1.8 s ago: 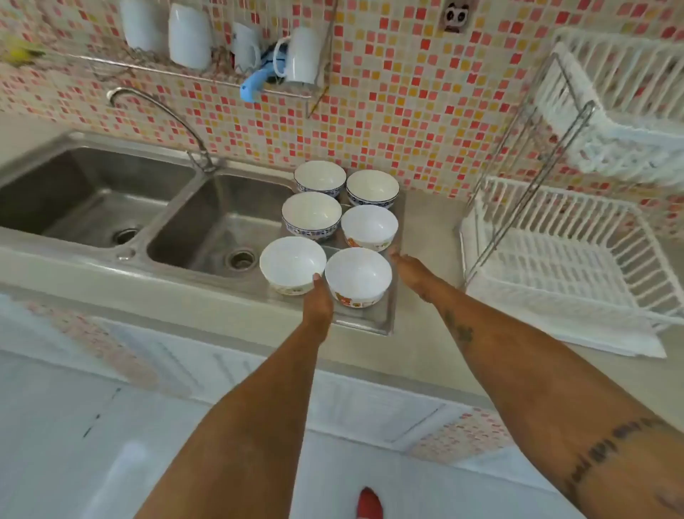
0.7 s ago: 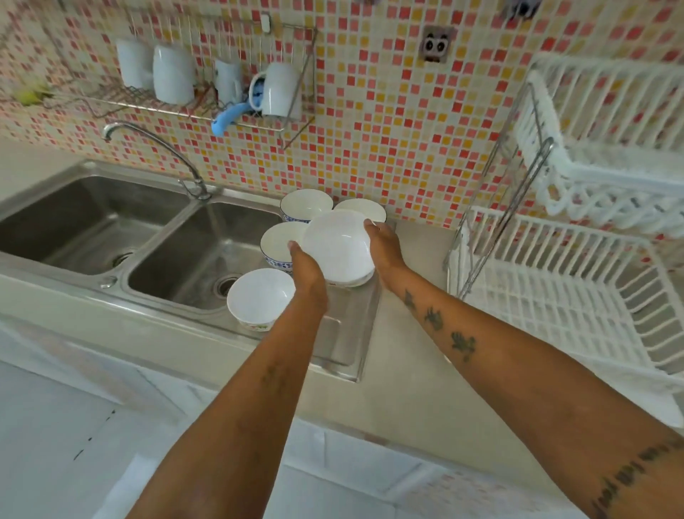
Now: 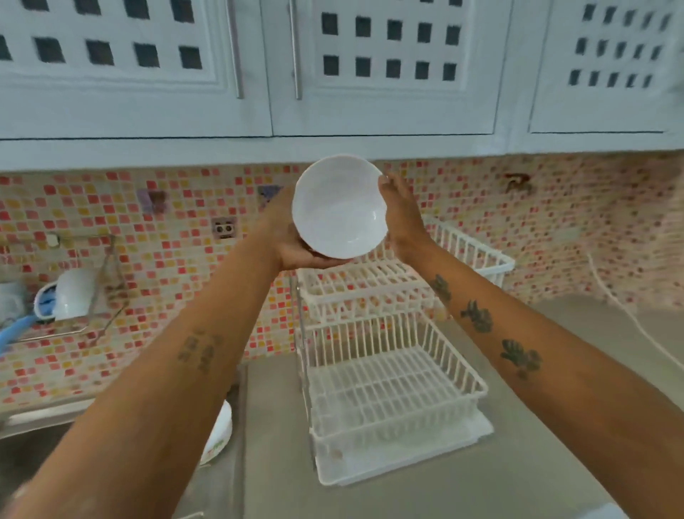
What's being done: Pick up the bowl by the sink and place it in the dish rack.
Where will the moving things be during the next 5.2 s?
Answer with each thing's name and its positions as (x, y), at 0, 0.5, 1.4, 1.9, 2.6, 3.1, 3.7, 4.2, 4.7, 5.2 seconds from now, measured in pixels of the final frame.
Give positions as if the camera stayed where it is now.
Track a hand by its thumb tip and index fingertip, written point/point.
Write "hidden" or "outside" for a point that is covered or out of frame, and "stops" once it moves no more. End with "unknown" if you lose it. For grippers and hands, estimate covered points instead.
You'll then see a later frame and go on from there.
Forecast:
white bowl with cartoon print: (340, 207) (441, 239) (443, 263) (438, 269) stops
white bowl with cartoon print: outside outside outside outside outside outside (107, 363) (311, 203) (439, 203) (443, 242)
left hand: (322, 190)/(339, 206) (452, 249)/(425, 230) (441, 265)/(423, 246) (211, 225)/(228, 238) outside outside (49, 361)/(66, 348) (283, 184)/(307, 202) (419, 175)/(420, 195) (443, 263)/(429, 222)
right hand: (379, 181)/(371, 184) (461, 203)/(458, 234) (454, 244)/(463, 245) (242, 228)/(248, 246) (95, 475)/(126, 449) (136, 513)/(136, 493) (147, 356)/(141, 331) (353, 201)/(350, 178) (482, 155)/(455, 170) (440, 211)/(446, 218)

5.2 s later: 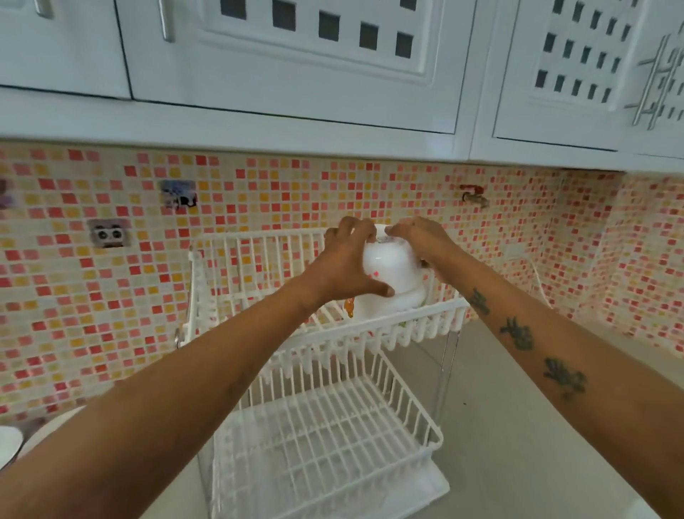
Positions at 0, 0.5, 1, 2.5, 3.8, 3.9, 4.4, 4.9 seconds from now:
white bowl with cartoon print: (389, 265) (394, 290) (381, 291) hidden hidden (382, 295) stops
white bowl with cartoon print: outside outside outside outside (27, 466) (16, 423) (99, 227) (340, 206)
left hand: (389, 294)/(373, 240) (396, 314)/(381, 261) (387, 270)/(353, 267) outside outside outside (35, 234)/(77, 211) (285, 179)/(310, 197)
right hand: (387, 226)/(393, 234) (389, 258)/(390, 262) (388, 261)/(387, 265) (6, 423)/(51, 425) (77, 410)/(73, 410) (72, 371)/(69, 369) (155, 189)/(140, 195) (389, 198)/(374, 201)

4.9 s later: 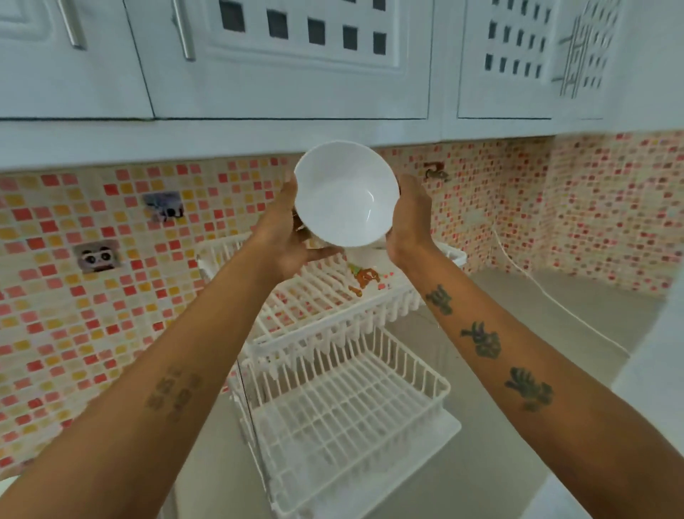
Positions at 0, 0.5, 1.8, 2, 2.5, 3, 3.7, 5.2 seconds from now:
white bowl with cartoon print: (345, 194) (390, 217) (389, 259) (389, 259) (378, 261) stops
left hand: (303, 176)/(321, 189) (392, 252)/(385, 198) (388, 233)/(382, 247) (385, 234)/(380, 251) (322, 203)/(317, 223) outside/(26, 326) outside outside
right hand: (393, 181)/(380, 185) (419, 172)/(396, 201) (392, 231)/(390, 238) (389, 231)/(389, 240) (373, 206)/(372, 206) (49, 251)/(60, 276) outside (53, 351)/(42, 313)

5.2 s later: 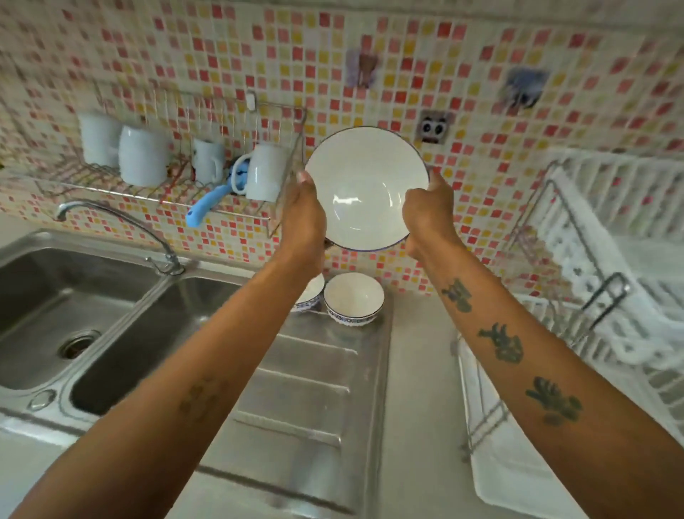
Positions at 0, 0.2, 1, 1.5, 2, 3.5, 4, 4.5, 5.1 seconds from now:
blue floral bowl: (367, 188) (471, 133) outside outside outside (666, 290) stops
left hand: (304, 175)/(318, 172) (382, 107)/(417, 110) outside outside outside outside/(637, 143) (379, 183)/(366, 196) (301, 273)/(307, 301) (346, 298)/(338, 302)
right hand: (413, 202)/(412, 164) (537, 149)/(536, 94) outside outside outside (678, 196)/outside (386, 190)/(400, 169) (354, 279)/(368, 286) (369, 300)/(377, 301)

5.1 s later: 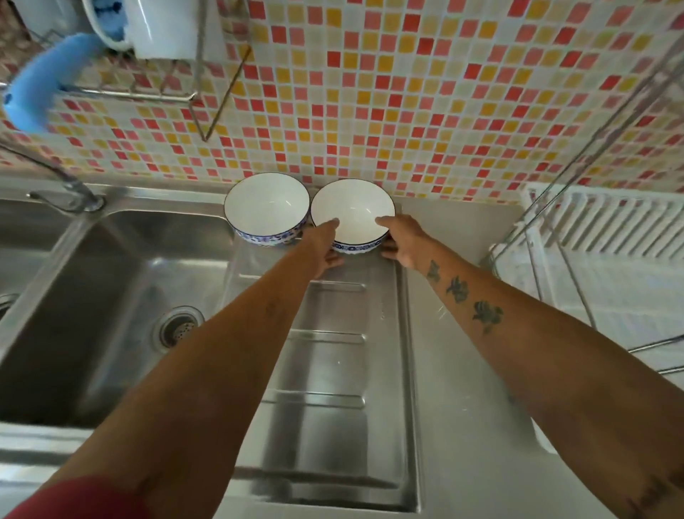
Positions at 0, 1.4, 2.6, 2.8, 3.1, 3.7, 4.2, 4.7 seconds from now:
bowl with dark blue patterned band: (352, 215) outside outside outside outside outside outside outside

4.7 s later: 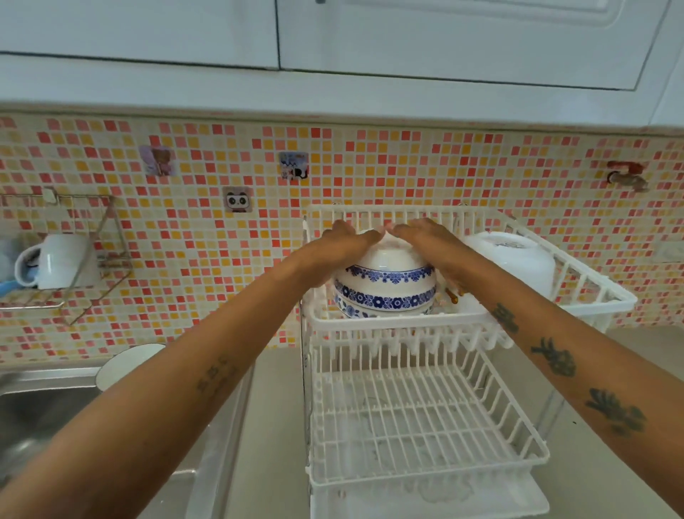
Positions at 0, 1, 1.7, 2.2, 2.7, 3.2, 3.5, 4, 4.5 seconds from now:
blue floral bowl: (126, 366) (126, 366) (128, 372) (134, 373) (169, 311) (169, 235) (260, 206) (380, 205) (384, 225)
left hand: (384, 224)/(352, 228) (19, 360)/(15, 388) (108, 380)/(108, 380) (116, 391)/(111, 376) (132, 318)/(134, 306) (111, 213)/(181, 234) (150, 171)/(249, 196) (398, 224)/(355, 168) (417, 249)/(364, 195)
right hand: (386, 223)/(401, 226) (74, 332)/(106, 334) (139, 370)/(162, 365) (153, 388)/(169, 364) (197, 326)/(208, 292) (224, 250)/(202, 183) (318, 236)/(309, 158) (422, 141)/(386, 172) (403, 188)/(387, 209)

